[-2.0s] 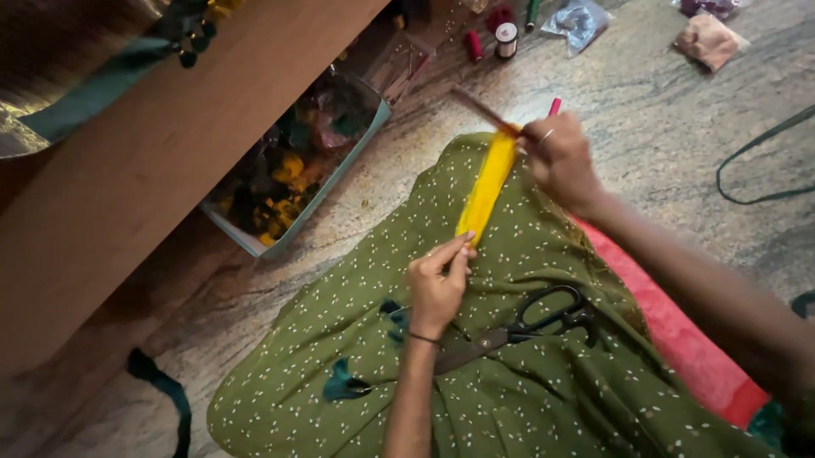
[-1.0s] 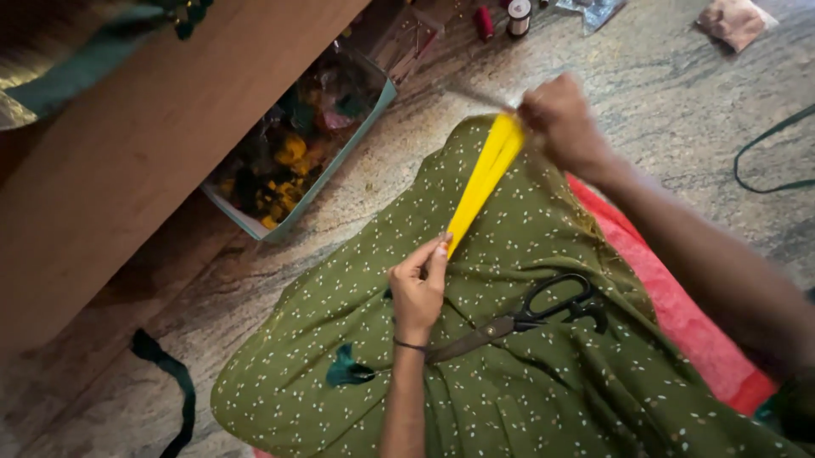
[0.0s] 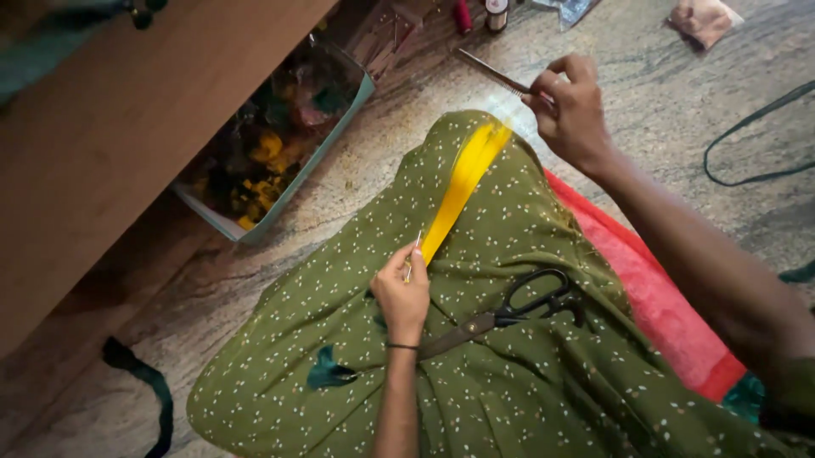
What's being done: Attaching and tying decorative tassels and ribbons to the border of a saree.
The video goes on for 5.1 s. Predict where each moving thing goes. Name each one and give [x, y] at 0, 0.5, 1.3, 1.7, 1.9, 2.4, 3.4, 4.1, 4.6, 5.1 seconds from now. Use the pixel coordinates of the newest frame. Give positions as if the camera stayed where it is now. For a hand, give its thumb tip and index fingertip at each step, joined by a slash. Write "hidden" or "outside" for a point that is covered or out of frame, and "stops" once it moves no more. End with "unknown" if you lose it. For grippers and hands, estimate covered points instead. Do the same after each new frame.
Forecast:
yellow silk thread bundle: [461, 187] [452, 197] [474, 167] [538, 10] [549, 38] [488, 159] [461, 200] [446, 194] [453, 191] [463, 164]
brown comb: [503, 79] [533, 95] [573, 115] [570, 176] [632, 150] [489, 207] [522, 179] [478, 185] [533, 100] [494, 311]
left hand: [415, 251]/[413, 242] [408, 259]/[407, 251] [450, 141]/[461, 141] outside [467, 59]/[469, 60] [446, 193]/[449, 187] [397, 261]/[404, 258] [399, 257]/[404, 254] [395, 257]/[400, 252] [377, 219]/[383, 206]
right hand: [517, 118]/[518, 110] [526, 144]/[535, 136] [588, 134]/[591, 130] [584, 178]/[582, 176] [631, 160]/[636, 155] [525, 230]/[518, 201] [544, 187]/[536, 176] [512, 212]/[494, 185] [542, 144]/[541, 141] [424, 232]/[415, 208]

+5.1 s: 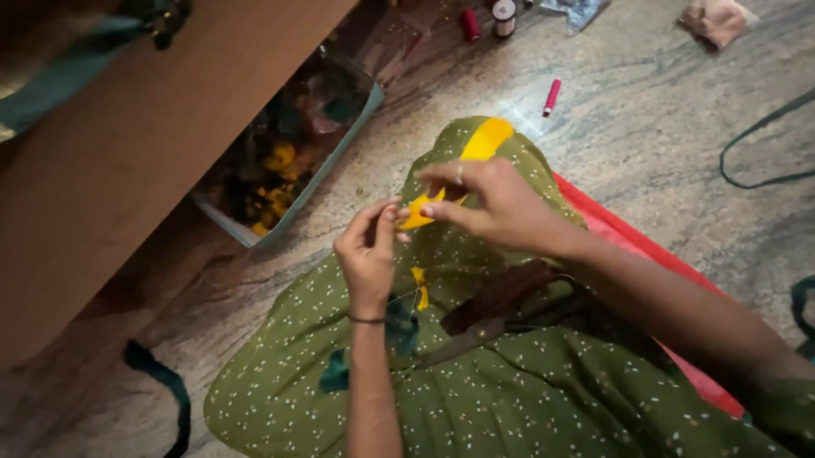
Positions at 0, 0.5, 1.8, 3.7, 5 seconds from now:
yellow silk thread bundle: [469, 155] [373, 187] [345, 181] [348, 52] [240, 133]
sewing needle: hidden hidden [276, 102] outside hidden
left hand: [386, 209]/[392, 197] [321, 162]/[340, 158] [319, 138]/[330, 121] [420, 159]/[431, 179] [146, 96]/[168, 118]
right hand: [431, 220]/[423, 198] [309, 157]/[308, 145] [281, 87]/[288, 83] outside [195, 98]/[192, 98]

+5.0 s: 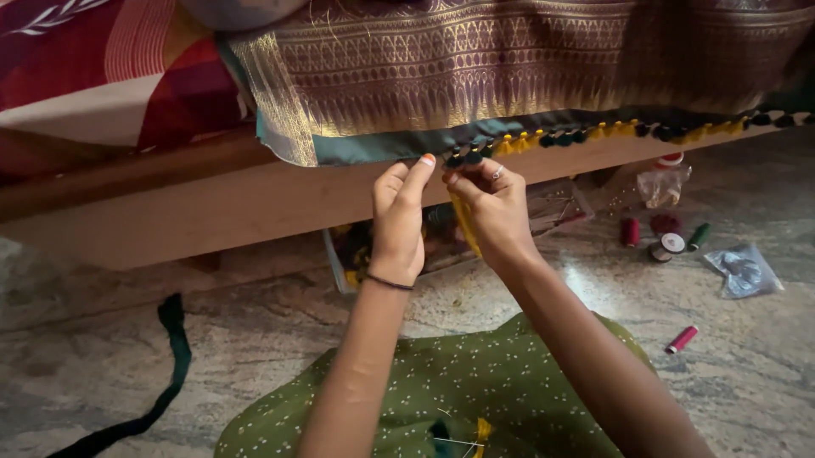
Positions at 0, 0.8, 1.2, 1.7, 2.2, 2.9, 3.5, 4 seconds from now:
yellow silk thread bundle: [463, 219] [458, 227] [460, 230] [456, 227] [463, 228] [453, 229] [455, 198] [457, 225]
left hand: [426, 158]/[428, 182] [427, 157]/[438, 166] [430, 158]/[440, 169] [433, 156]/[440, 165] [431, 156]/[438, 174] [432, 160]/[439, 173] [441, 156]/[428, 151] [448, 143]/[452, 128]
right hand: [451, 175]/[447, 173] [450, 176]/[446, 169] [452, 182]/[449, 178] [453, 179]/[452, 177] [456, 179]/[458, 176] [447, 179]/[445, 172] [452, 144]/[448, 144] [464, 106]/[461, 105]

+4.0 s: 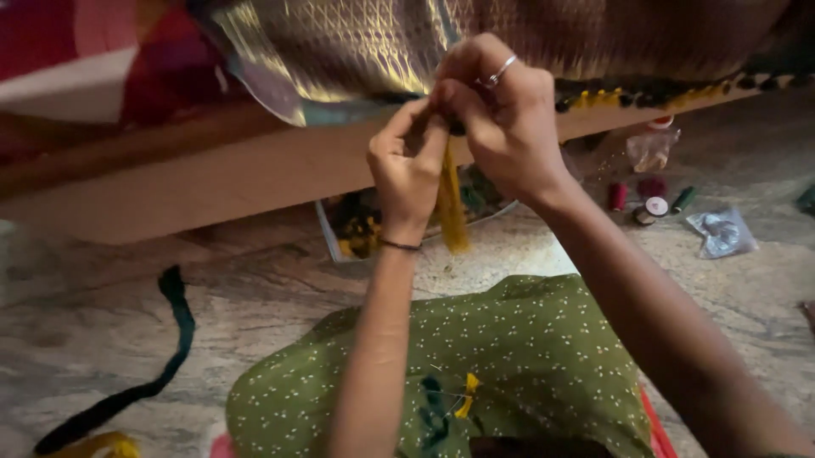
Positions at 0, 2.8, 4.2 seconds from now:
yellow silk thread bundle: [451, 197] [528, 189] [466, 184]
left hand: [440, 114]/[444, 98] [457, 137]/[438, 117] [454, 160]/[453, 158]
right hand: [455, 75]/[452, 74] outside [465, 159]/[455, 145]

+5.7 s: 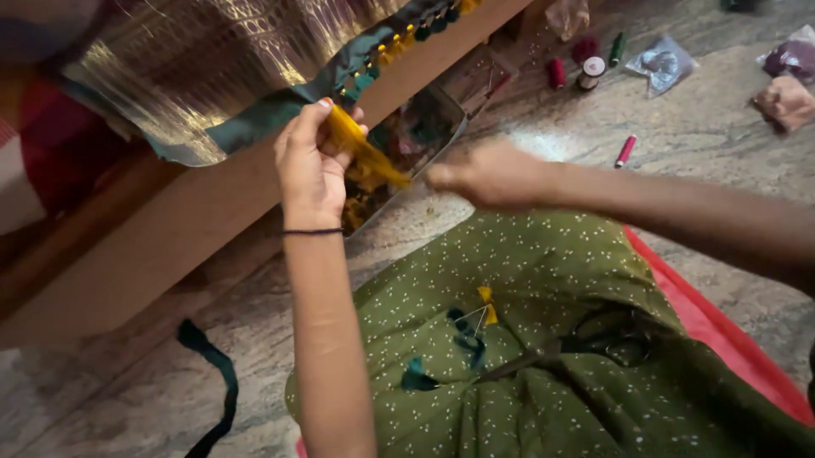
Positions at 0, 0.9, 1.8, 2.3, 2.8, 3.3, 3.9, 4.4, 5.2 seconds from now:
yellow silk thread bundle: [363, 149] [363, 140] [363, 148] [355, 155] [349, 157] [360, 159] [353, 161] [366, 148] [357, 151]
brown comb: [427, 178] [407, 100] [530, 282] stops
left hand: [321, 105]/[330, 108] [320, 105]/[333, 107] [339, 119]/[351, 114] [331, 134]/[333, 132] [330, 120]/[340, 118] [333, 126]/[333, 118] [332, 122]/[340, 119] [336, 135]/[324, 123] [339, 115]/[337, 113]
right hand: [448, 189]/[442, 185] [433, 121]/[423, 93] [445, 197]/[459, 198] [343, 119]/[340, 136] [345, 134]/[339, 142] [338, 114]/[349, 132] [351, 144]/[343, 146] [335, 110]/[333, 127] [280, 3]/outside

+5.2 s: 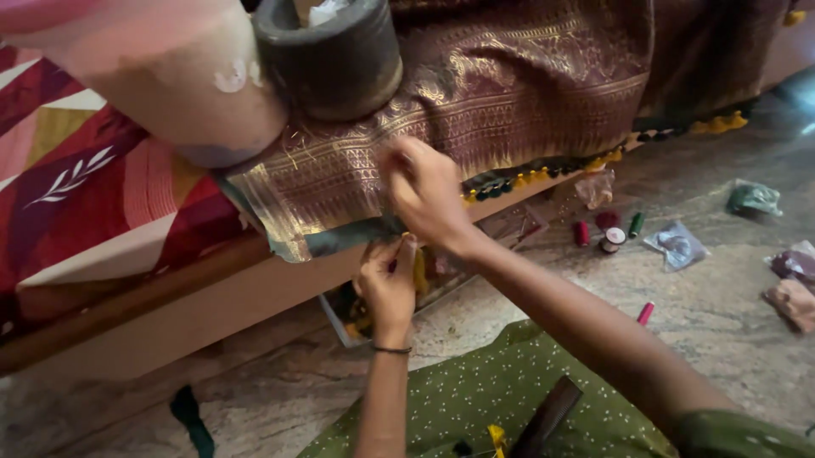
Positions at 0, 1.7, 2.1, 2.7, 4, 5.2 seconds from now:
yellow silk thread bundle: [419, 270] [409, 275] [417, 273] [419, 271] [403, 276] hidden
left hand: [411, 240]/[408, 237] [394, 239]/[391, 239] [400, 237]/[395, 236] [399, 233]/[398, 232] [390, 243]/[390, 243] [402, 254]/[405, 254]

